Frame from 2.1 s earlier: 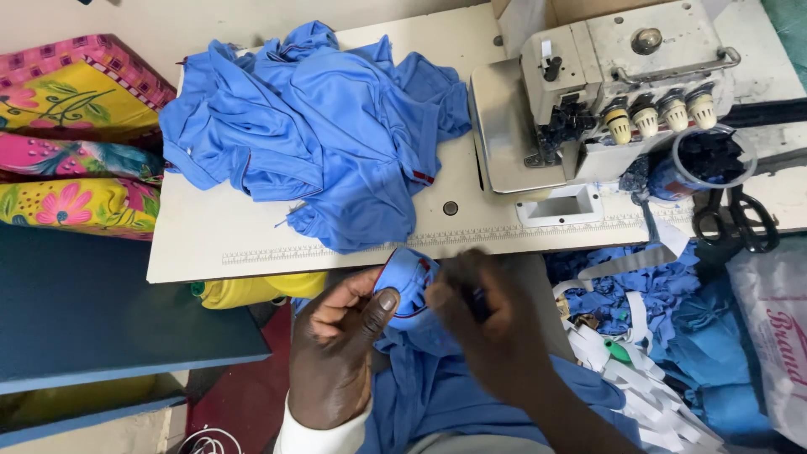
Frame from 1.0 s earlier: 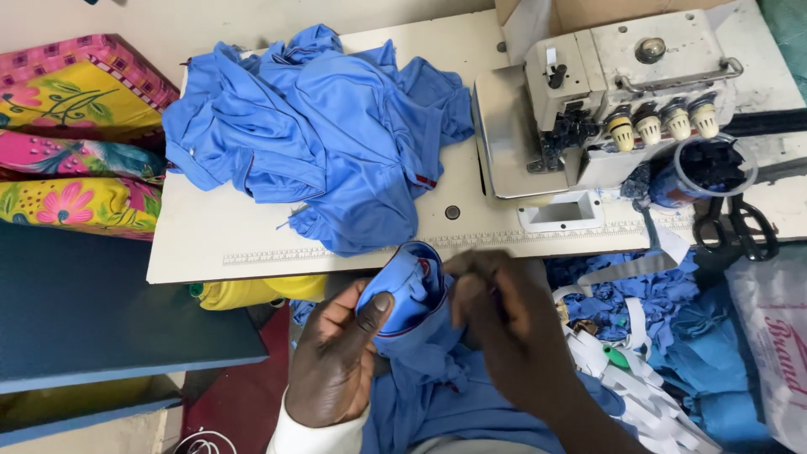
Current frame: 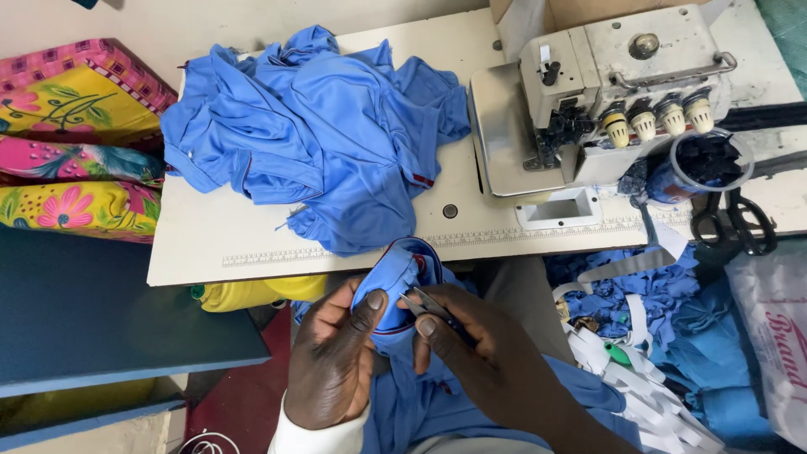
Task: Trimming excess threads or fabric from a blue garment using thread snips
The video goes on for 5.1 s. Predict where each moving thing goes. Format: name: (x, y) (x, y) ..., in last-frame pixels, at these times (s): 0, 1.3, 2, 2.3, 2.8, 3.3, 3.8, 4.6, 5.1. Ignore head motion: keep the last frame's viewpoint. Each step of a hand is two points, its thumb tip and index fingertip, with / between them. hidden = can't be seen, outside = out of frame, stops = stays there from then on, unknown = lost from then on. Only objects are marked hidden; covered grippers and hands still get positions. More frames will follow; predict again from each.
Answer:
blue garment with red-trimmed cuff: (400, 347) (405, 350) (400, 349) (399, 349) (405, 351) (427, 354) (414, 349) stops
black thread snips: (439, 314) (444, 282) (441, 315) (440, 314) (442, 287) (458, 268) (448, 287) (444, 315) (443, 311)
left hand: (381, 295)/(391, 264) (395, 307)/(401, 278) (383, 301)/(382, 265) (385, 301)/(385, 265) (395, 302)/(397, 271) (417, 321)/(416, 295) (390, 304)/(399, 298) (389, 299)/(401, 293) (395, 302)/(406, 295)
right hand: (424, 324)/(397, 306) (438, 298)/(417, 296) (425, 324)/(399, 309) (428, 323)/(402, 310) (427, 300)/(425, 333) (429, 281)/(441, 308) (441, 298)/(426, 305) (430, 324)/(405, 316) (428, 317)/(425, 333)

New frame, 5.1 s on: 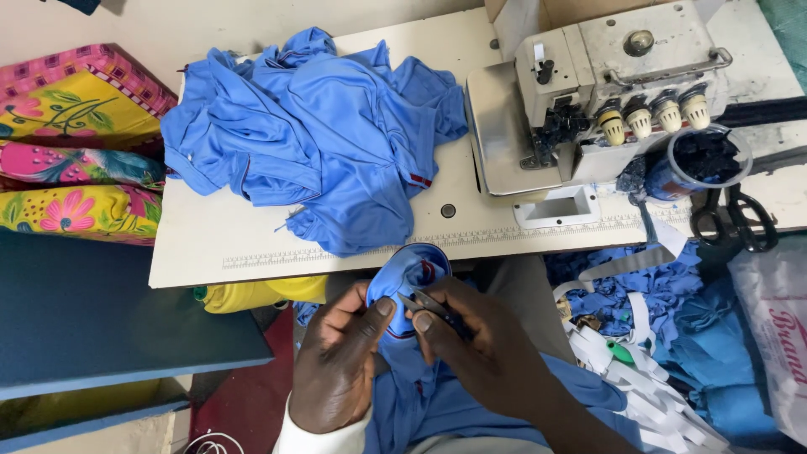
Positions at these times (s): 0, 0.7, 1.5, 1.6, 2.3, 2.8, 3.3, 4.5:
blue garment with red-trimmed cuff: (403, 349) (424, 353) (402, 352) (401, 353) (401, 353) (408, 359) (402, 352) (402, 357)
black thread snips: (435, 310) (450, 278) (434, 318) (434, 318) (436, 317) (445, 294) (437, 316) (437, 321)
left hand: (388, 301)/(399, 294) (400, 319)/(404, 289) (373, 301)/(390, 279) (371, 303)/(390, 281) (375, 303)/(397, 293) (403, 312)/(420, 319) (387, 307)/(391, 283) (390, 316)/(391, 298)
right hand: (420, 316)/(417, 332) (421, 291)/(448, 310) (417, 323)/(398, 328) (417, 326)/(396, 319) (422, 326)/(395, 315) (423, 305)/(428, 326) (424, 324)/(403, 326) (420, 329)/(418, 355)

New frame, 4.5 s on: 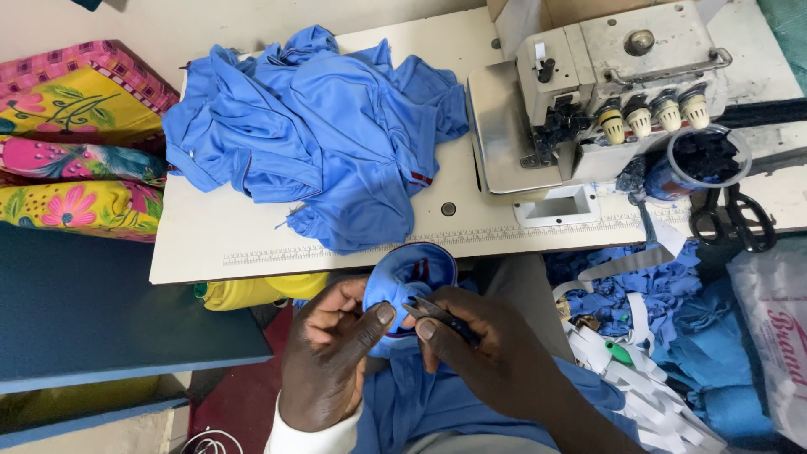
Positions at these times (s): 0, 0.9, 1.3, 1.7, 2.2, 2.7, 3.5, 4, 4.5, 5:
left hand: (391, 310)/(391, 293) (382, 299)/(389, 294) (380, 297)/(388, 293) (384, 296)/(393, 292) (394, 300)/(400, 297) (387, 293)/(395, 291) (391, 290)/(400, 296) (389, 292)/(397, 283) (397, 291)/(402, 291) (394, 290)/(402, 281)
right hand: (421, 323)/(418, 349) (418, 323)/(400, 333) (415, 319)/(404, 340) (416, 320)/(405, 338) (420, 321)/(420, 348) (417, 317)/(415, 339) (418, 310)/(425, 345) (417, 312)/(435, 352) (417, 311)/(433, 347) (424, 312)/(433, 332)

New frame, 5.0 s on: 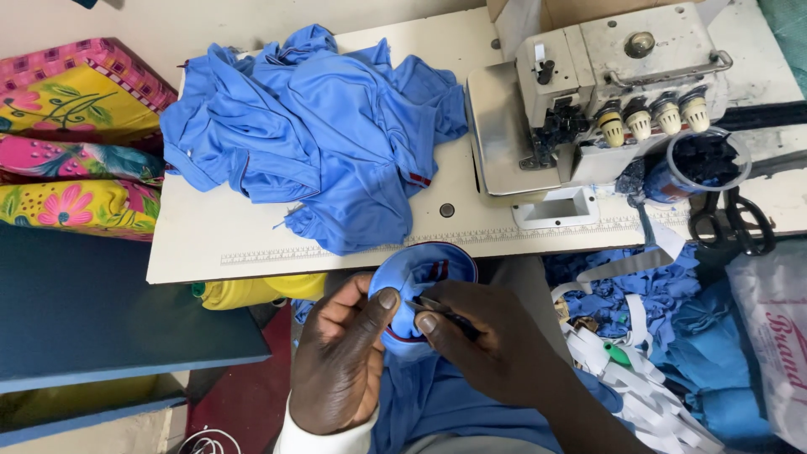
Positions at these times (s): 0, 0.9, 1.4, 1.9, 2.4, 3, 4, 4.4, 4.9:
blue garment with red-trimmed cuff: (407, 351) (412, 352) (424, 351) (426, 356) (406, 348) (403, 350) (426, 355) (424, 354) (403, 354)
black thread snips: (445, 314) (442, 313) (481, 276) (452, 269) (441, 310) (441, 311) (451, 274) (451, 271) (445, 319)
left hand: (391, 293)/(399, 284) (392, 294)/(400, 294) (402, 302)/(412, 291) (409, 318)/(401, 283) (389, 303)/(369, 276) (392, 298)/(372, 277) (412, 312)/(411, 285) (401, 308)/(389, 281) (381, 301)/(369, 275)
right hand: (421, 316)/(430, 337) (427, 321)/(444, 336) (444, 280)/(450, 288) (426, 282)/(433, 297) (427, 318)/(429, 346) (424, 317)/(417, 342) (428, 283)/(447, 308) (435, 278)/(434, 301) (425, 325)/(411, 335)

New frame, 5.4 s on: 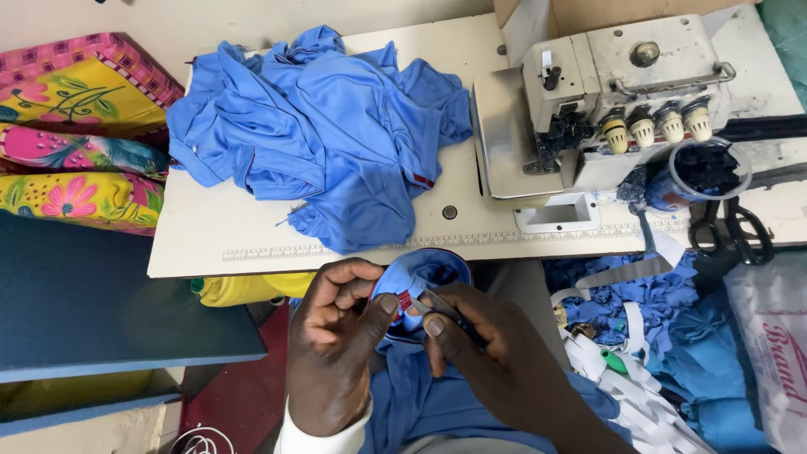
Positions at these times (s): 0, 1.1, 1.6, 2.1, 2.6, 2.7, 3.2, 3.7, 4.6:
blue garment with red-trimmed cuff: (403, 351) (399, 350) (422, 348) (405, 351) (405, 354) (405, 354) (404, 354) (416, 362) (401, 355)
black thread snips: (445, 311) (433, 305) (479, 264) (444, 312) (441, 314) (441, 314) (440, 310) (448, 299) (444, 316)
left hand: (394, 298)/(378, 270) (395, 297)/(374, 273) (397, 294)/(380, 271) (388, 293)/(373, 266) (387, 295)/(372, 268) (387, 295)/(372, 268) (384, 289)/(376, 267) (421, 308)/(406, 282) (392, 298)/(363, 267)
right hand: (431, 319)/(408, 321) (422, 317)/(420, 338) (468, 273)/(453, 281) (429, 319)/(408, 317) (426, 323)/(400, 312) (426, 325)/(400, 313) (427, 322)/(408, 311) (433, 308)/(440, 340) (434, 328)/(404, 305)

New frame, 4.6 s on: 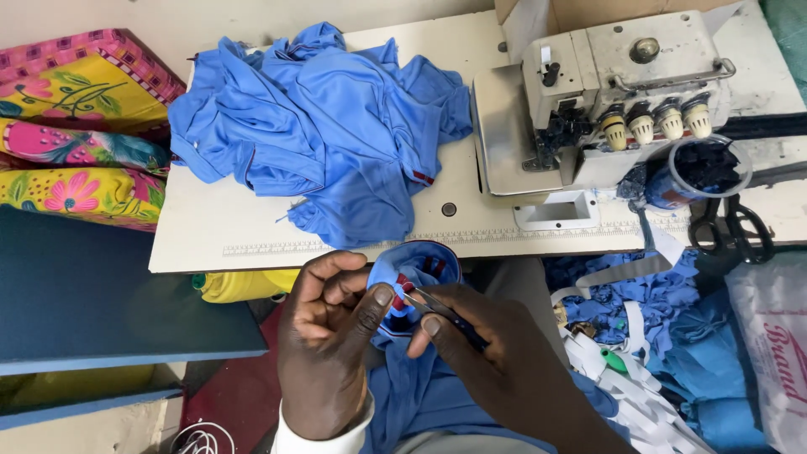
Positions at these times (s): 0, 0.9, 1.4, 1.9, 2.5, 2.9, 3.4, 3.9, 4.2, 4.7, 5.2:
blue garment with red-trimmed cuff: (396, 349) (397, 353) (410, 358) (431, 348) (431, 347) (410, 349) (407, 352) stops
black thread snips: (439, 310) (440, 309) (442, 293) (499, 252) (461, 266) (448, 304) (446, 307) (444, 310) (447, 315) (446, 320) (452, 324)
left hand: (388, 293)/(359, 262) (392, 294)/(369, 270) (417, 305)/(398, 287) (415, 298)/(394, 275) (415, 307)/(394, 276) (401, 297)/(373, 275) (401, 300)/(375, 279) (398, 301)/(373, 281) (400, 304)/(380, 283) stops
right hand: (428, 322)/(399, 299) (427, 320)/(403, 324) (433, 309)/(433, 327) (471, 260)/(447, 254) (439, 273)/(444, 300) (439, 311)/(427, 330) (430, 318)/(405, 318) (430, 313)/(424, 353) (432, 319)/(431, 362) (429, 327)/(432, 369) (429, 327)/(435, 364)

